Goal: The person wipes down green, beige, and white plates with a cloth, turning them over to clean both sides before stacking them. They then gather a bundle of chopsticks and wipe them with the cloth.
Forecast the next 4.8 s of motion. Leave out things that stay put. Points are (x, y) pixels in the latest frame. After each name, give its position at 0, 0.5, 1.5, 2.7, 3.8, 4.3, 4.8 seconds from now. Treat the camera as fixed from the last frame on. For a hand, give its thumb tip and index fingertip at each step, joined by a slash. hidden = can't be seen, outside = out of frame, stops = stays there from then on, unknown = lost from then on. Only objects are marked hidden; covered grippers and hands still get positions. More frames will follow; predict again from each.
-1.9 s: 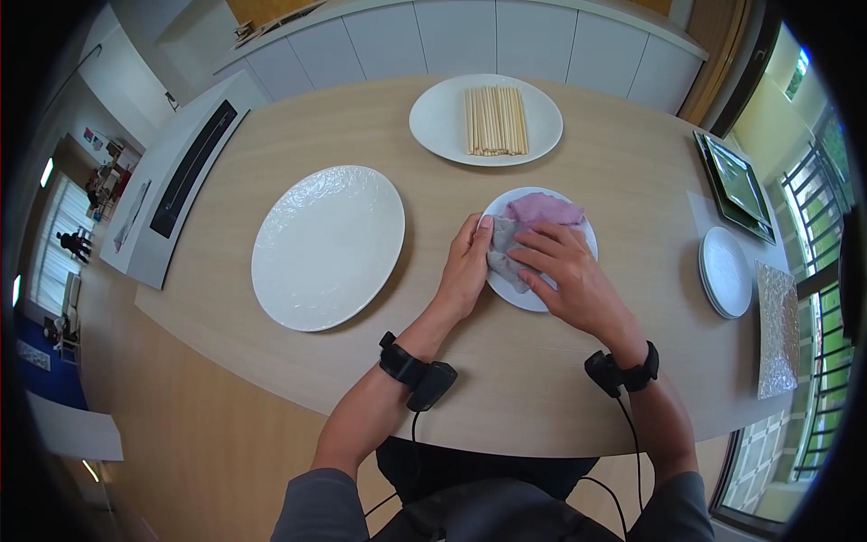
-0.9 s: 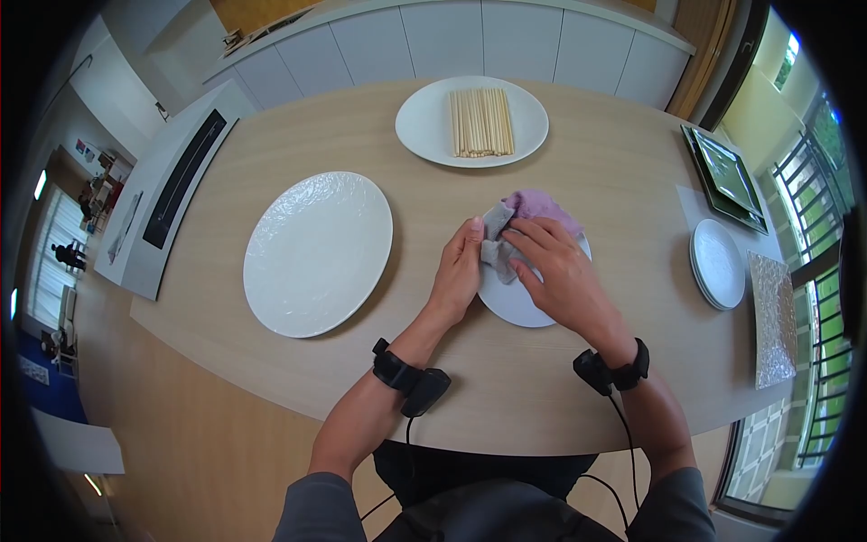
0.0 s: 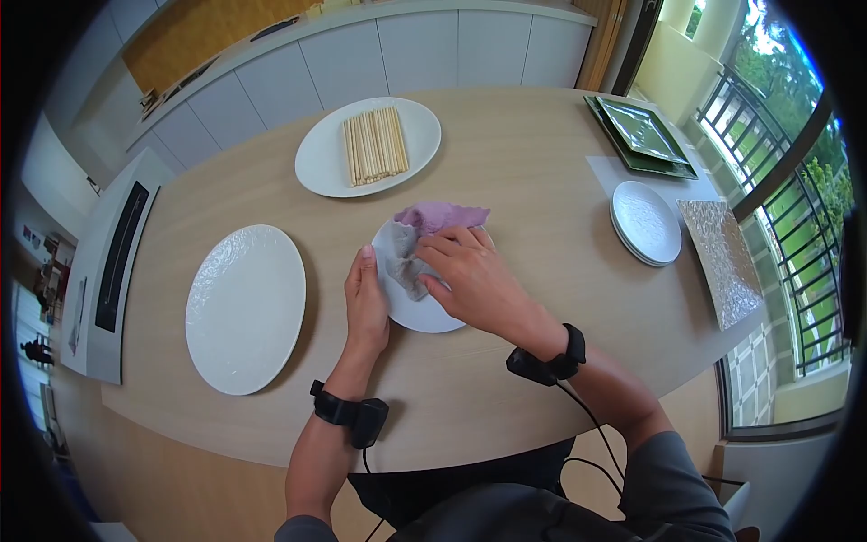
grey and pink cloth: (424, 244) (406, 285) (404, 279) (412, 260) (427, 272) (410, 259) (410, 295)
right hand: (429, 279)/(425, 255) (412, 324)/(402, 304) (416, 316)/(401, 298) (424, 293)/(414, 272) (436, 291)/(437, 279) (424, 296)/(411, 274) (425, 324)/(416, 310)

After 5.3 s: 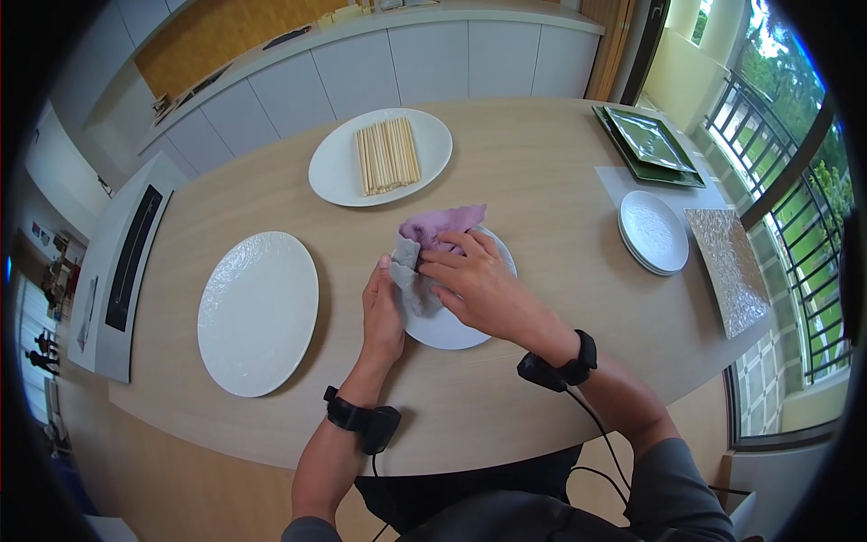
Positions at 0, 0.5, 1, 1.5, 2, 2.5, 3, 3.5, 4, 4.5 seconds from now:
small round white plate: (454, 286) (420, 258) (414, 258) (425, 269) (423, 272) (416, 267) (421, 271) (424, 267) (427, 284) (428, 265)
grey and pink cloth: (429, 252) (447, 245) (454, 229) (455, 225) (457, 226) (449, 232) (455, 227) (461, 223) (455, 228) (465, 219)
left hand: (381, 258)/(411, 256) (358, 257)/(378, 253) (351, 256)/(368, 249) (360, 251)/(382, 249) (362, 258)/(379, 251) (362, 258)/(371, 247) (361, 255)/(378, 248) (369, 258)/(380, 249) (366, 255)/(382, 249) (379, 257)/(391, 248)
right hand: (441, 290)/(428, 269) (459, 267)/(457, 235) (474, 238)/(475, 220) (471, 229)/(470, 213) (470, 232)/(465, 225) (445, 256)/(460, 245) (454, 249)/(467, 230) (458, 242)/(471, 227) (453, 248)/(464, 232) (462, 239)/(474, 225)

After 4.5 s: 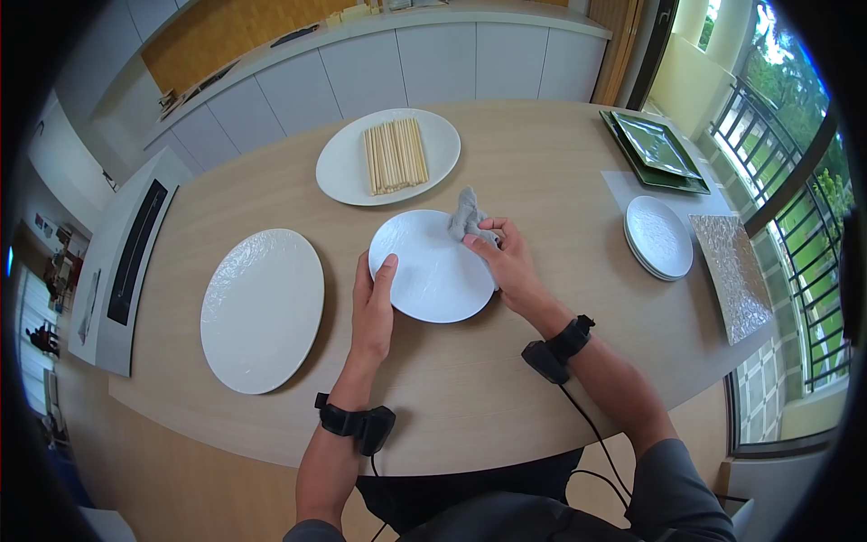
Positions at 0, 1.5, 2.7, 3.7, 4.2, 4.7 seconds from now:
small round white plate: (432, 266) (440, 282) stops
left hand: (384, 256)/(396, 248) (384, 257)/(404, 251) (384, 257)/(408, 257) (406, 268)/(408, 254) (410, 274)/(408, 254) (410, 274)/(408, 254)

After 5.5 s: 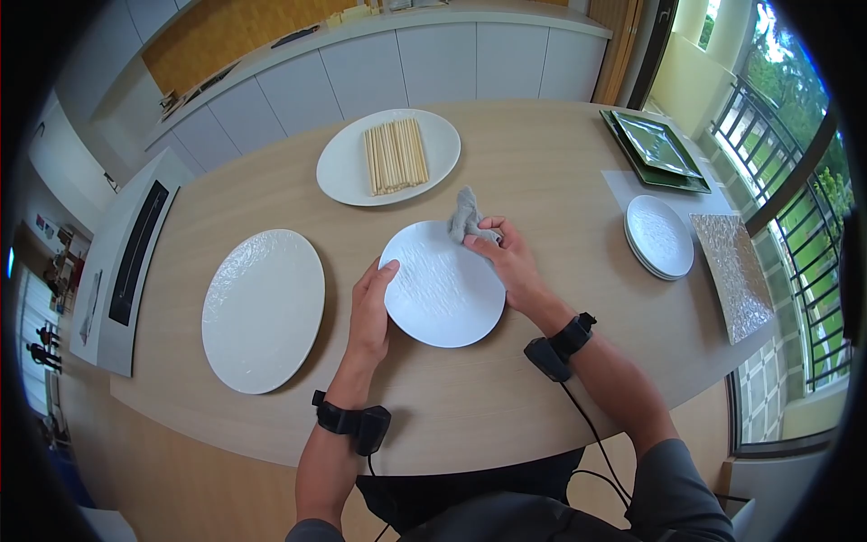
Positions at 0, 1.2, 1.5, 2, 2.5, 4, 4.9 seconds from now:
small round white plate: (442, 283) (441, 273) (442, 285) (435, 292) (401, 280) (366, 279) (413, 291)
grey and pink cloth: (469, 221) (479, 213) (473, 218) (460, 211) (444, 232) (412, 297) (445, 290)
left hand: (390, 261)/(406, 253) (396, 262)/(399, 247) (396, 262)/(404, 251) (382, 259)/(391, 274) (391, 260)/(413, 274) (384, 266)/(402, 267) (388, 257)/(421, 263)
right hand: (468, 239)/(477, 226) (476, 229)/(483, 220) (471, 237)/(480, 225) (467, 231)/(471, 221) (446, 249)/(446, 213) (432, 323)/(412, 297) (439, 303)/(432, 284)

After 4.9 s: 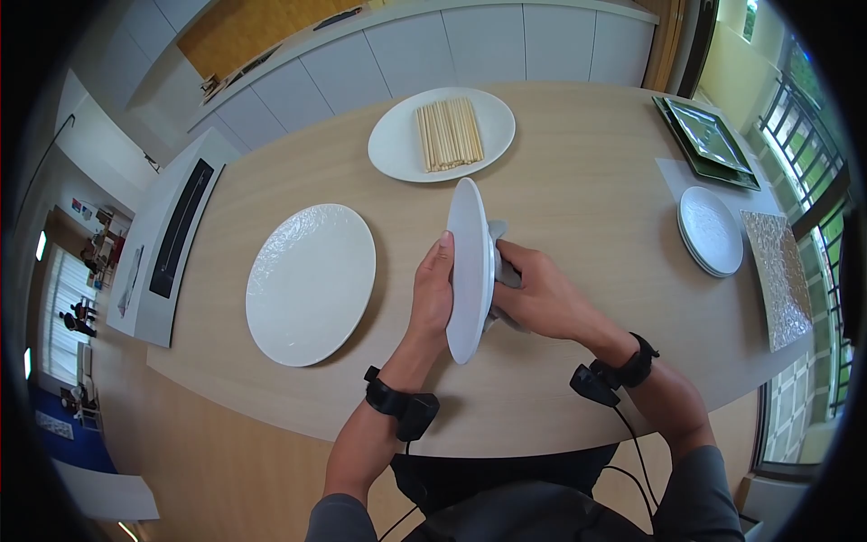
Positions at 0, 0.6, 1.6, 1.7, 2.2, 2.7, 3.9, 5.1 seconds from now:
small round white plate: (470, 270) (435, 226) (684, 202) (704, 213) (709, 223) (715, 228) stops
grey and pink cloth: (503, 271) (530, 233) (490, 226) (499, 220) (524, 232) (530, 234) (538, 224) (412, 267)
left hand: (445, 234)/(477, 242) (400, 237)/(418, 227) (649, 174)/(646, 187) (677, 185)/(673, 199) (690, 202)/(684, 213) (701, 212)/(683, 221) (494, 206)/(500, 218) (250, 280)/(263, 291)
right hand: (496, 284)/(489, 264) (529, 232)/(516, 223) (502, 249)/(501, 243) (501, 248)/(499, 241) (526, 240)/(515, 229) (540, 237)/(520, 225) (545, 215)/(535, 209) (406, 237)/(393, 250)

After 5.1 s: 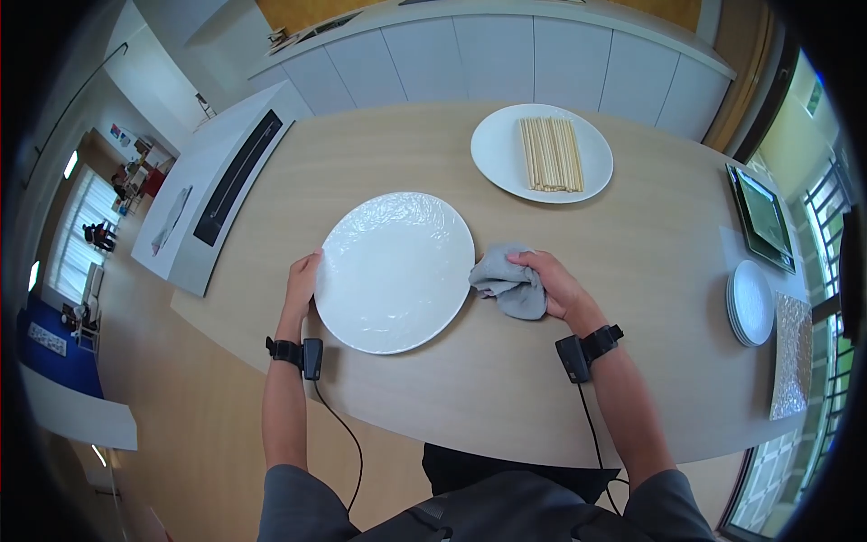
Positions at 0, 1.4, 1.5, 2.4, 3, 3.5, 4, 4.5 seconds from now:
grey and pink cloth: (509, 280) (649, 308) (661, 312) (676, 316) (674, 318) (684, 311) (619, 293) (587, 299)
large textured white plate: (394, 272) (552, 282) (567, 285) (586, 301) stops
left hand: (319, 250)/(329, 263) (465, 248)/(464, 270) (484, 252)/(482, 274) (504, 276)/(500, 292) (501, 279)/(497, 297) (500, 239)/(503, 249) (503, 245)/(506, 254) (509, 250)/(507, 253)
right hand: (513, 252)/(493, 260) (653, 298)/(640, 271) (666, 303)/(654, 277) (680, 307)/(671, 296) (678, 312)/(666, 299) (690, 304)/(683, 286) (646, 308)/(647, 287) (584, 334)/(568, 313)

